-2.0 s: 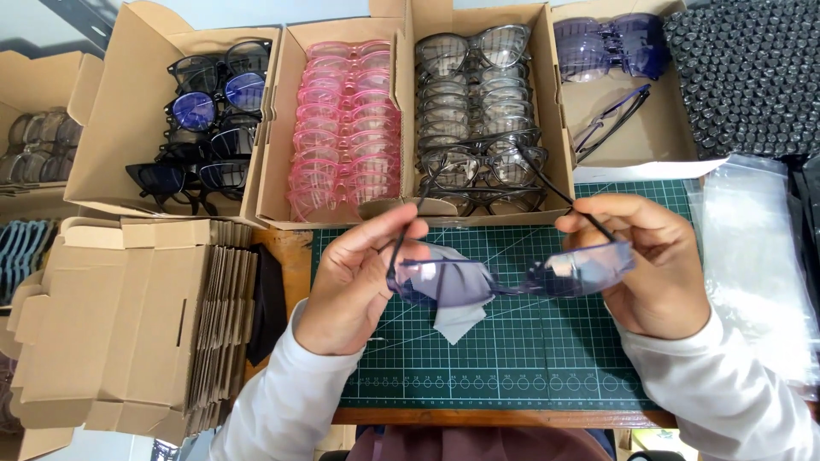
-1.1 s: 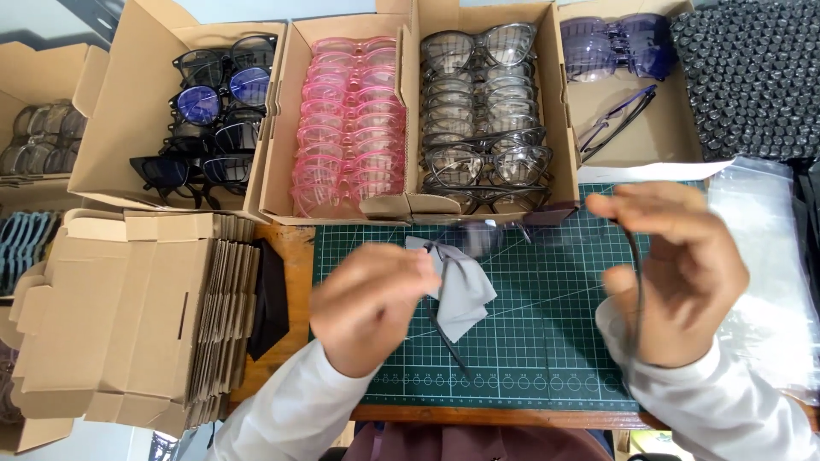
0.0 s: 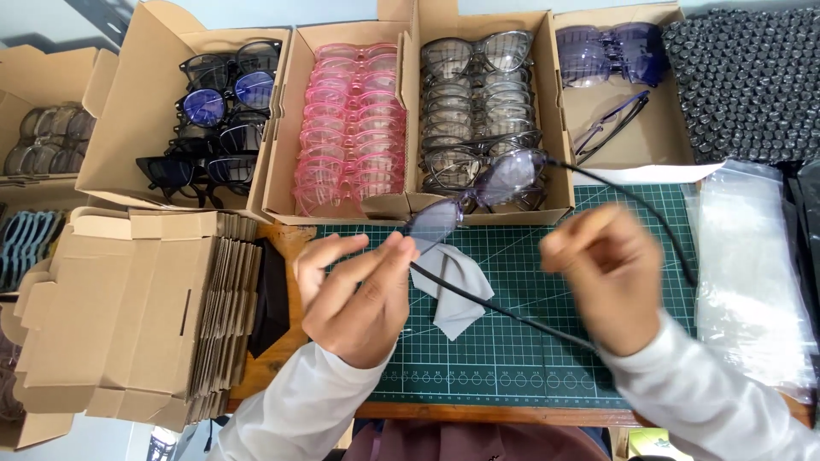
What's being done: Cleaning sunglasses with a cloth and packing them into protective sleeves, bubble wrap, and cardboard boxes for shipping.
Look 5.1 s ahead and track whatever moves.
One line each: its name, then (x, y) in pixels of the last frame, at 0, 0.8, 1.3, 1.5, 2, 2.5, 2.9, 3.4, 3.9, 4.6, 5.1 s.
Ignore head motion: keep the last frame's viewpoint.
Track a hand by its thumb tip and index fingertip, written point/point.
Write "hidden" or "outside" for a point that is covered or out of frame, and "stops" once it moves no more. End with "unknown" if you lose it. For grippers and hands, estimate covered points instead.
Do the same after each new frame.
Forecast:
purple-tinted sunglasses with black arms: (469, 197) (466, 252) (475, 334) (517, 327) (496, 299) (503, 270) (511, 299) (514, 272) (521, 263) (491, 240) (508, 218)
left hand: (409, 241)/(415, 245) (482, 331)/(396, 188) (434, 265)/(441, 237) (456, 262)/(442, 240) (430, 247)/(416, 220) (396, 229)/(409, 208) (406, 243)/(413, 231) (399, 242)/(407, 215) (414, 242)/(425, 211) (410, 246)/(400, 236) (442, 281)/(432, 282)
right hand: (542, 241)/(572, 244) (585, 350)/(564, 337) (631, 291)/(604, 305) (634, 230)/(604, 255) (587, 251)/(582, 224) (568, 226)/(569, 211) (587, 229)/(580, 215) (578, 223)/(577, 206) (581, 211)/(580, 197) (586, 258)/(619, 228) (616, 257)/(634, 256)

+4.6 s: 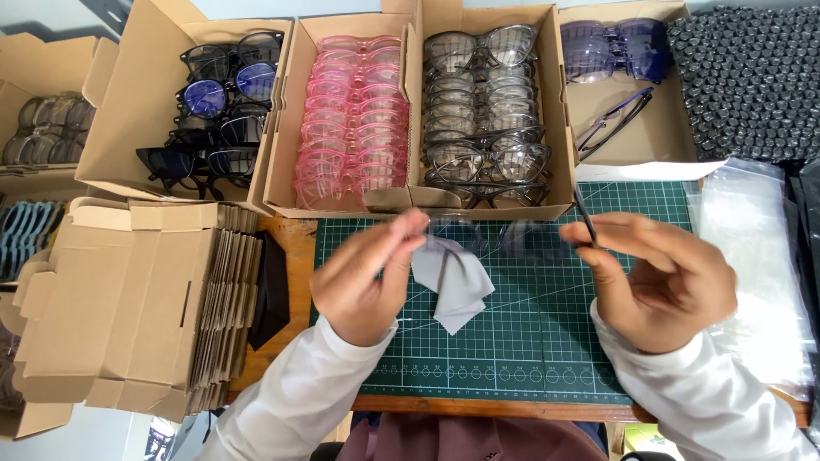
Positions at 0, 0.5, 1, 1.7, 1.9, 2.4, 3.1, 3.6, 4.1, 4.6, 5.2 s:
purple-tinted sunglasses with black arms: (495, 233) (512, 212) (438, 171) (483, 206) (554, 234) (460, 213) (480, 196) (485, 264) (504, 293) (501, 268) (505, 282)
left hand: (412, 239)/(404, 228) (444, 274)/(435, 274) (457, 290)/(459, 277) (498, 324)/(505, 315) (495, 318)/(501, 302) (429, 245)/(409, 231) (400, 244)/(398, 241) (418, 245)/(416, 235) (408, 231)/(425, 204) (394, 227)/(415, 193) (399, 230)/(420, 195)
right hand: (589, 253)/(623, 222) (618, 252)/(637, 250) (520, 325)/(558, 295) (503, 338)/(510, 327) (529, 324)/(539, 323) (577, 292)/(561, 282) (606, 272)/(608, 279) (605, 230)/(613, 227) (580, 227)/(572, 197) (577, 231)/(581, 200) (582, 225)/(584, 201)

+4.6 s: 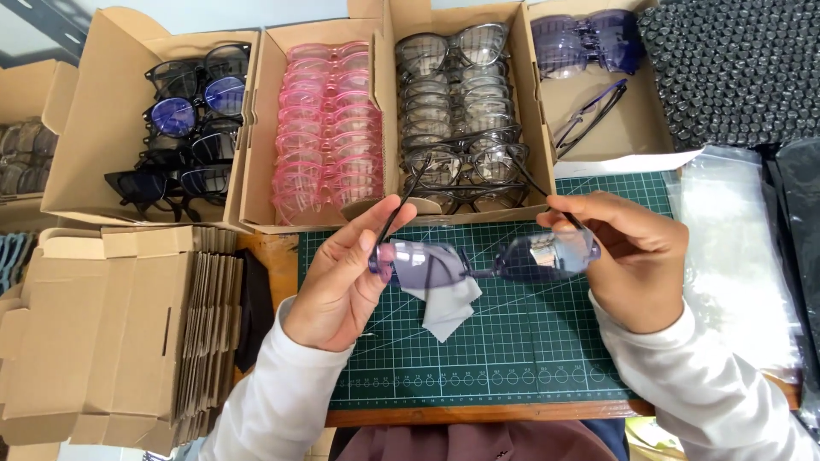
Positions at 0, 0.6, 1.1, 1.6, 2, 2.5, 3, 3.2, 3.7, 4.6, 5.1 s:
purple-tinted sunglasses with black arms: (482, 273) (487, 287) (478, 304) (469, 297) (468, 241) (447, 211) (448, 202) (442, 192) (468, 210) (441, 192) (476, 213)
light gray cleaning cloth: (443, 291) (443, 291) (443, 291) (443, 291) (443, 291) (443, 291) (446, 281) (502, 253) (524, 216) (530, 224) (564, 206)
left hand: (371, 239)/(391, 201) (376, 241)/(396, 203) (389, 252)/(390, 196) (394, 243)/(394, 210) (376, 249)/(378, 228) (383, 272)/(397, 278) (377, 272)/(396, 275) (371, 270)/(387, 273) (426, 293)/(417, 296) (416, 288)/(414, 304) (444, 313)/(438, 318)
right hand: (554, 231)/(556, 200) (559, 226)/(559, 201) (572, 219)/(563, 205) (604, 237)/(593, 236) (628, 232)/(646, 210) (463, 273)/(481, 249) (487, 273)/(488, 281) (554, 242)/(550, 259) (609, 233)/(614, 239) (569, 302)/(586, 179) (599, 239)/(607, 157)

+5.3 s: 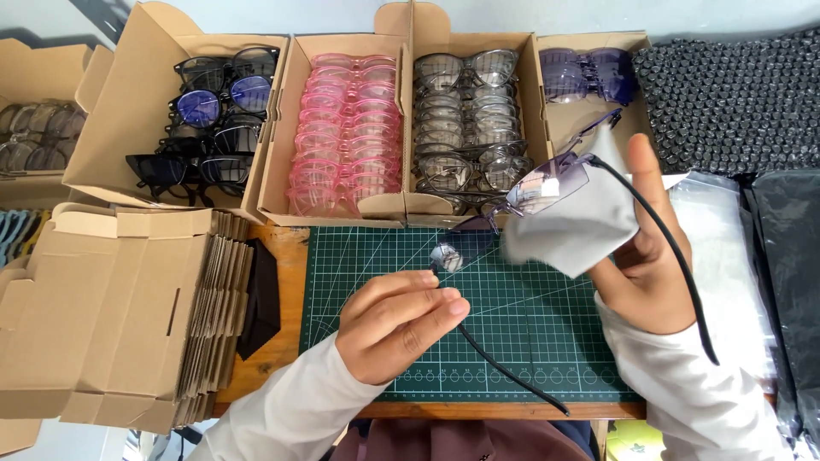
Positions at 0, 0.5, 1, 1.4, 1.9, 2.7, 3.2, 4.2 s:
purple-tinted sunglasses with black arms: (501, 205) (532, 263) (542, 260) (520, 249) (536, 258) (542, 251) (543, 250) (533, 251)
light gray cleaning cloth: (574, 218) (554, 242) (560, 262) (547, 250) (550, 240) (530, 239) (570, 221) (553, 246)
left hand: (464, 303)/(462, 304) (492, 331)/(501, 330) (494, 326)/(506, 320) (491, 316)/(502, 309) (501, 338)/(517, 335) (506, 343)/(517, 344) (507, 343)/(518, 343) (495, 335)/(507, 333)
right hand: (586, 247)/(638, 149) (573, 228)/(612, 160) (563, 219)/(628, 154) (570, 249)/(574, 156) (562, 237)/(613, 147) (556, 238)/(542, 194) (581, 224)/(592, 166) (552, 248)/(561, 185)

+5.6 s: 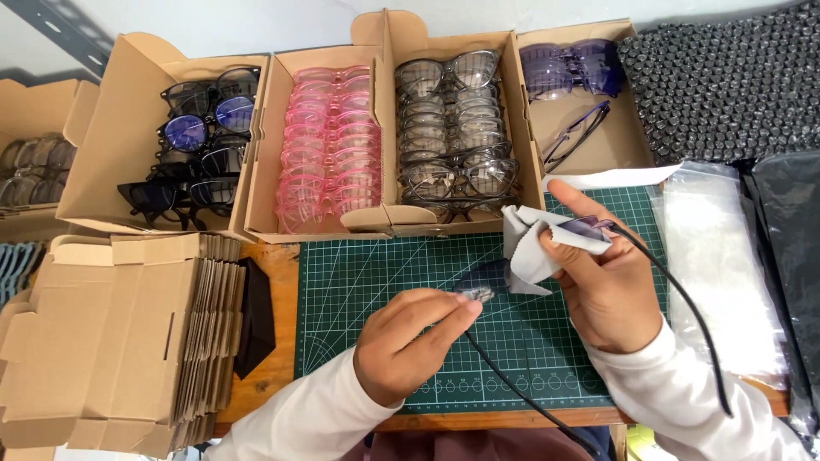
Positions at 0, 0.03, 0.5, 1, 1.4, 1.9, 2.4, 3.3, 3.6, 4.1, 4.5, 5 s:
purple-tinted sunglasses with black arms: (523, 259) (523, 258) (521, 259) (521, 261) (522, 261) (520, 261) (519, 261) (521, 262) (512, 261) stops
light gray cleaning cloth: (541, 247) (541, 247) (538, 242) (566, 231) (563, 236) (540, 246) (526, 256) (556, 239) (529, 254) (524, 257) (528, 254) (535, 251)
left hand: (473, 308)/(476, 305) (472, 309)/(477, 306) (470, 317)/(471, 312) (473, 323)/(475, 317) (473, 326)/(475, 320) (471, 320)/(473, 317) (470, 323)/(473, 318) (474, 326)/(478, 322) (468, 322)/(473, 318) (456, 314)/(462, 314) (465, 318)/(468, 316) (467, 318)/(470, 317)
right hand: (546, 242)/(557, 185) (546, 242)/(557, 185) (549, 238)/(560, 183) (574, 225)/(593, 171) (565, 232)/(587, 174) (546, 240)/(560, 187) (537, 248)/(545, 193) (567, 232)/(585, 181) (530, 259)/(550, 187) (530, 262)/(537, 182) (535, 256)/(549, 174) (541, 251)/(560, 171)

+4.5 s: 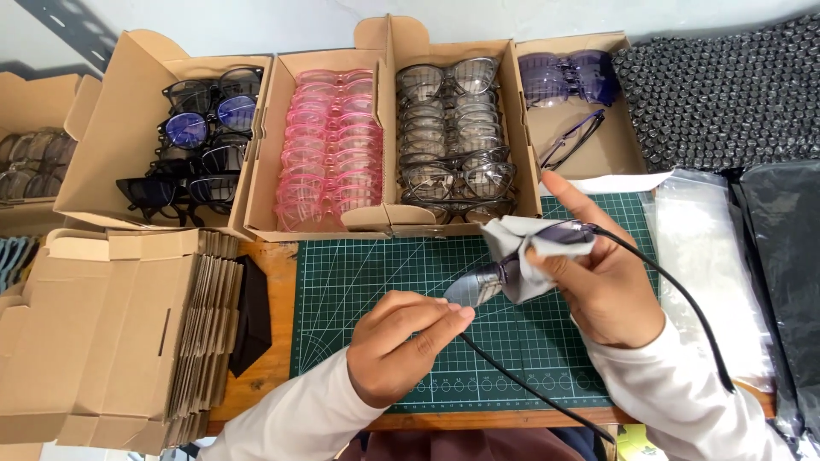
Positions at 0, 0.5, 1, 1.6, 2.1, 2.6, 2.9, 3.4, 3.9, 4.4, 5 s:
right hand: (534, 256)/(549, 177) (540, 252)/(559, 175) (535, 253)/(551, 177) (556, 237)/(570, 175) (537, 259)/(535, 187) (542, 265)/(541, 187) (541, 262)/(543, 188) (542, 261)/(547, 188) (544, 265)/(549, 189) stops

